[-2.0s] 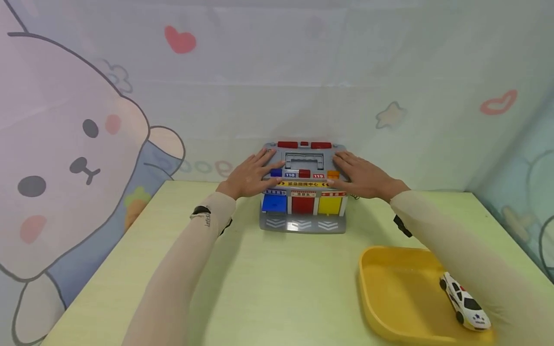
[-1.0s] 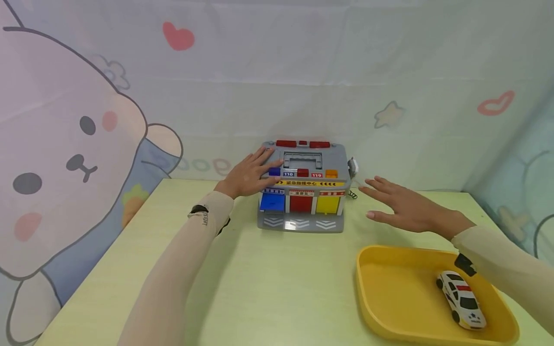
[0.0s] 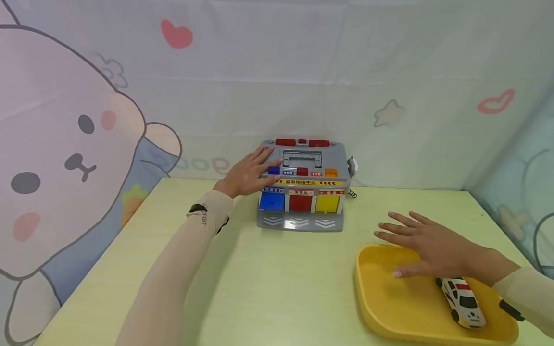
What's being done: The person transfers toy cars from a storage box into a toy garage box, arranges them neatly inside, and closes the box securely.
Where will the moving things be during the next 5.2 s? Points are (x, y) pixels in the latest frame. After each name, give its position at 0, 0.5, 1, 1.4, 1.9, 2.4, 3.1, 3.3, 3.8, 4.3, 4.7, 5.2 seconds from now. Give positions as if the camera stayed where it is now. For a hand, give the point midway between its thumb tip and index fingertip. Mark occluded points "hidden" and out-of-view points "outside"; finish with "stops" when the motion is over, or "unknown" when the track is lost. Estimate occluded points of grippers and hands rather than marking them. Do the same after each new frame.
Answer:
white toy police car: (461, 300) (461, 300) (461, 300) (461, 300) (461, 300) (451, 300) (452, 305) (453, 306) (447, 302) (439, 295) (440, 295) (424, 274)
right hand: (374, 246) (381, 266) (395, 276) (400, 284) (412, 295) (422, 306) (428, 304) (429, 303) (429, 305) (420, 301) (422, 302) (411, 283)

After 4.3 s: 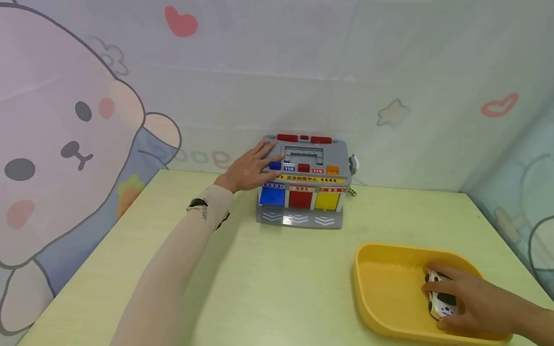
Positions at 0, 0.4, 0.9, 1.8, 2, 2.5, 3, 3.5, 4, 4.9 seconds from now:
white toy police car: (441, 296) (442, 296) (430, 275) (360, 232) (347, 225) (328, 223) (312, 226) (293, 229) (282, 232) (275, 226)
right hand: (417, 300) (418, 301) (409, 283) (347, 240) (335, 233) (316, 234) (303, 237) (285, 239) (275, 239) (269, 228)

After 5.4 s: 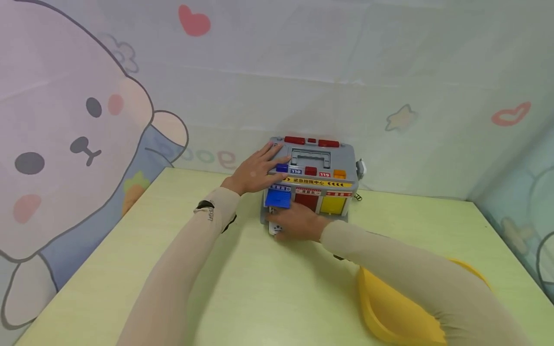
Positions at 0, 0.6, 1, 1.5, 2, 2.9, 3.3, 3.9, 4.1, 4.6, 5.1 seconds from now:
right hand: (268, 225) (269, 223) (269, 220) (277, 216) (278, 216) (279, 224) (280, 228) (275, 233) (277, 232) stops

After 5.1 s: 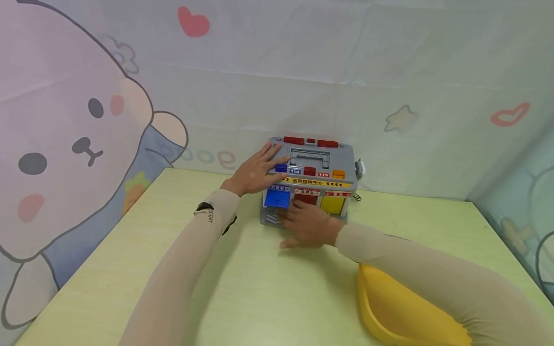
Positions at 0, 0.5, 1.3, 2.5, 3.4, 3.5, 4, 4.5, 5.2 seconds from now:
right hand: (277, 229) (265, 241) (273, 222) unknown

